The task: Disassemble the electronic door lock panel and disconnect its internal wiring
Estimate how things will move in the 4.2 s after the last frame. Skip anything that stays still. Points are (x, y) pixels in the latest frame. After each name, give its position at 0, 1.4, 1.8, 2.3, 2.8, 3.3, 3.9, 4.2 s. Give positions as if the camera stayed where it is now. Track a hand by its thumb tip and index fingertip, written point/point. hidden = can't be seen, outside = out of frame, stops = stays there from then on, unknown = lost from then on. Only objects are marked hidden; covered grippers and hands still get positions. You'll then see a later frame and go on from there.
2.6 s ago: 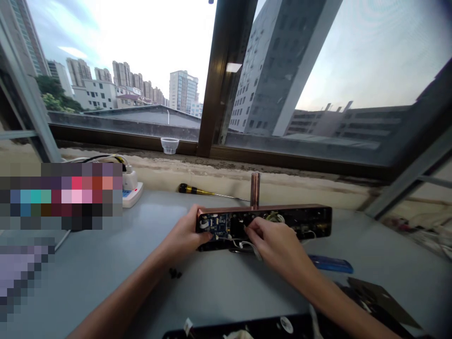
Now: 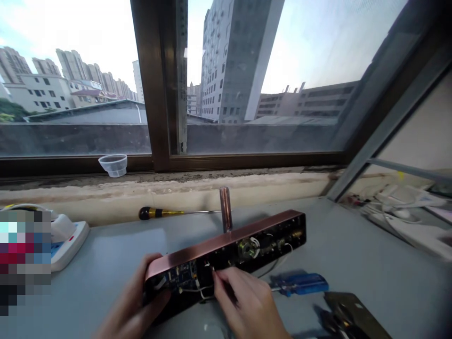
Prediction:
gray ribbon cable with white connectors: (230, 299) (235, 300) (238, 298) (229, 285) (228, 291) (217, 280) (225, 295) (222, 294)
right hand: (223, 277)/(218, 292) (222, 274)/(220, 287) (220, 276)/(222, 285) (223, 277)/(216, 271) (223, 281)/(214, 270) (226, 282)/(208, 267) (224, 284)/(211, 261) (221, 283)/(210, 256)

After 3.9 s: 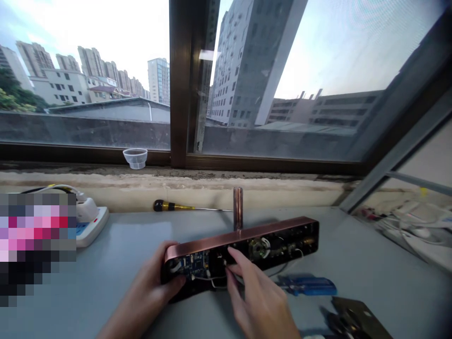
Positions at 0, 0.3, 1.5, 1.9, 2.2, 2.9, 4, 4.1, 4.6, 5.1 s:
copper and black electronic door lock panel: (243, 253) (243, 253) (243, 252) (243, 253) (244, 252) (244, 252) (244, 247) (244, 247) (244, 248) (259, 252)
gray ribbon cable with white connectors: (239, 281) (236, 280) (242, 276) (238, 277) (243, 292) hidden (218, 273) (218, 273) hidden hidden
left hand: (181, 277)/(184, 252) (182, 277)/(184, 252) (182, 276)/(184, 252) (183, 275)/(185, 251) (180, 269)/(182, 236) (227, 272)/(226, 284) (225, 261)/(220, 275) (226, 261)/(219, 275) (221, 259)/(218, 274) (228, 257)/(225, 271)
right hand: (237, 272)/(227, 250) (235, 271)/(225, 246) (236, 268)/(231, 254) (235, 272)/(227, 262) (238, 284)/(227, 279) (246, 328)/(232, 305) (255, 226)/(254, 230) (256, 226)/(254, 231) (252, 229)/(252, 231) (264, 234)/(263, 234)

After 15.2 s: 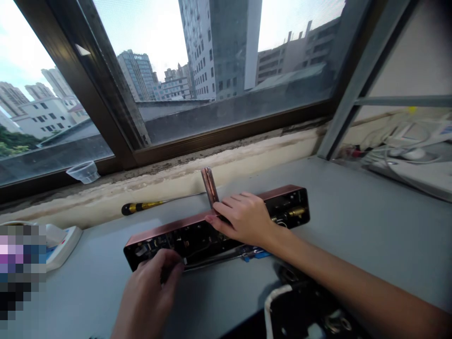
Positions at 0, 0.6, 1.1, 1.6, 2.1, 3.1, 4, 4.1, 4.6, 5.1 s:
gray ribbon cable with white connectors: (177, 266) (180, 269) hidden hidden hidden hidden (180, 323) (179, 337) (173, 267) (176, 275)
left hand: (178, 264)/(181, 267) (179, 268)/(185, 272) (180, 252)/(181, 258) (181, 247)/(183, 249) (180, 244)/(180, 244) (181, 252)/(182, 245) (146, 292)/(146, 299) (143, 289)/(144, 295) (141, 279)/(145, 281) (174, 297)/(172, 296)
right hand: (208, 215)/(218, 213) (208, 215)/(219, 212) (208, 215)/(220, 213) (209, 215)/(221, 215) (208, 216)/(221, 214) (208, 214)/(221, 213) (200, 277)/(179, 269) (196, 284)/(181, 278) (196, 246)/(204, 251) (178, 247)/(182, 249)

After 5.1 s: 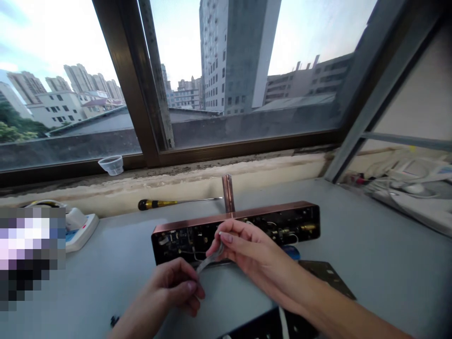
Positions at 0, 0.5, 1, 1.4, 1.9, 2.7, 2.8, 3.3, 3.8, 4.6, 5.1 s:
gray ribbon cable with white connectors: (208, 261) (189, 278) (182, 266) (181, 288) (173, 281) (205, 273) (205, 272) (207, 270) (215, 275) hidden hidden
left hand: (202, 282)/(196, 282) (197, 284)/(204, 267) (197, 265)/(193, 258) (198, 268)/(198, 264) (198, 261)/(198, 261) (200, 245)/(203, 246) (200, 245)/(203, 246) (200, 241)/(204, 244) (204, 244)/(206, 242) (197, 253)/(206, 245) (199, 250)/(206, 241)
right hand: (220, 233)/(218, 237) (191, 260)/(192, 259) (208, 246)/(204, 253) (199, 256)/(197, 262) (222, 237)/(216, 240) (225, 226)/(217, 220) (225, 226)/(217, 219) (224, 227)/(216, 219) (224, 226)/(217, 217) (223, 229)/(216, 216) (224, 221)/(219, 218)

